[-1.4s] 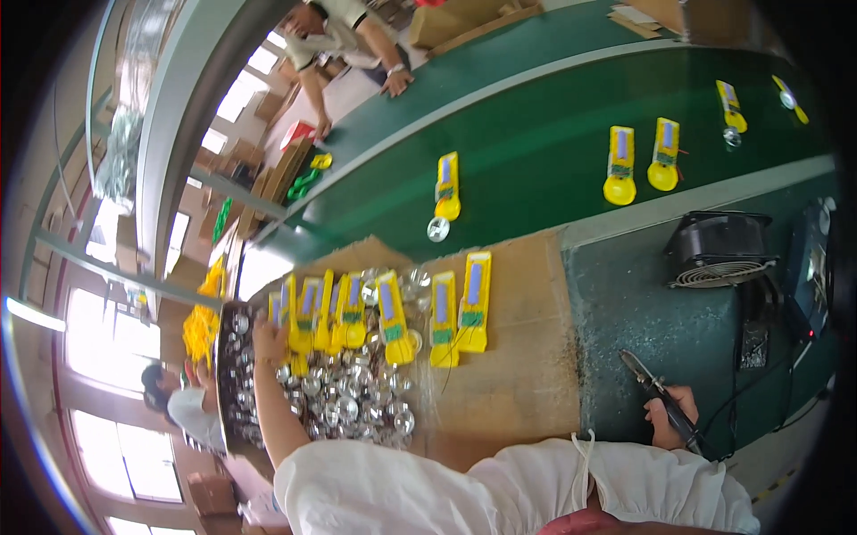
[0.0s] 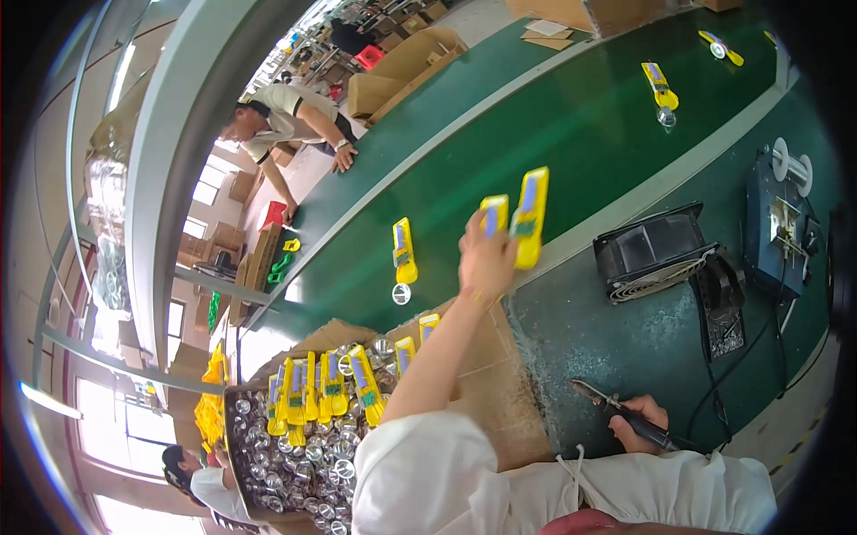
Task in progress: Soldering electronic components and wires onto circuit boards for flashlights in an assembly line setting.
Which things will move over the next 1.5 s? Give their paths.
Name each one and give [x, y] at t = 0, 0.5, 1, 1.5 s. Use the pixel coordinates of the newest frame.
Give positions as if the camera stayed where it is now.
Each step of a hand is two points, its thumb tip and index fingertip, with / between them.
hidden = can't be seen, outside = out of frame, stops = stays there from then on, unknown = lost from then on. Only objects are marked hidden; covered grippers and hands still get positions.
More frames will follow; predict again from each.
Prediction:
soldering iron: [629, 416] [637, 407] [638, 395] [642, 397]
yellow flashlight housing with battery and circuit board: [494, 219] [391, 372] [508, 396] [508, 396]
yellow flashlight housing with battery and circuit board: [530, 218] [409, 365] stops
left hand: [512, 243]/[509, 242] [404, 384]/[402, 383] [494, 435]/[486, 436] [429, 456]/[400, 450]
right hand: [612, 418]/[621, 409] [619, 405]/[627, 398] [627, 396]/[631, 390] [627, 395]/[632, 391]

